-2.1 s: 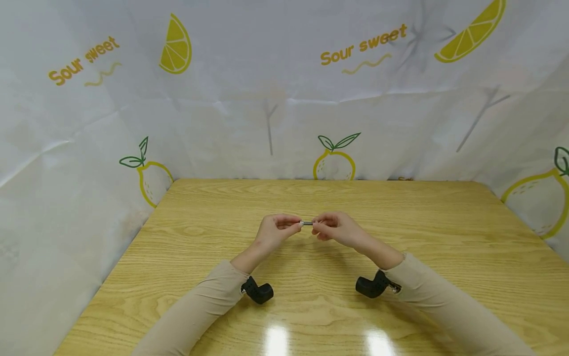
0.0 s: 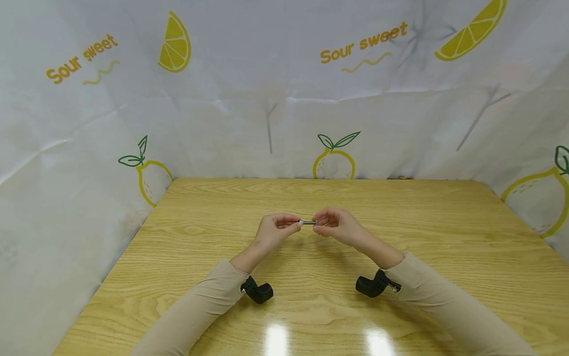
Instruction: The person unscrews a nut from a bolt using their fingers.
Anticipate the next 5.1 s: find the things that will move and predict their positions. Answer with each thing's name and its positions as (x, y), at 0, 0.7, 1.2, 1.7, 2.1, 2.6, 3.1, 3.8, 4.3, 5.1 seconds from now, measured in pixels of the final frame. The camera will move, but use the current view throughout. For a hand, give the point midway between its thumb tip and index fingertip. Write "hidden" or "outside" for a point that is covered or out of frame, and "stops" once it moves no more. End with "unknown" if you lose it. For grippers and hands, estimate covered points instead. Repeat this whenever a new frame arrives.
silver metal bolt: (308, 222) (307, 222) (307, 223) (307, 223) (303, 224) (299, 227) (296, 232) (296, 235) stops
small silver hex nut: (317, 222) (317, 222) (318, 223) (318, 223) (322, 224) (327, 227) (333, 232) (334, 238) stops
left hand: (308, 223) (308, 224) (308, 224) (307, 224) (303, 224) (299, 227) (297, 231) (296, 235) stops
right hand: (320, 225) (321, 223) (321, 225) (322, 225) (326, 227) (332, 230) (337, 235) (339, 240) stops

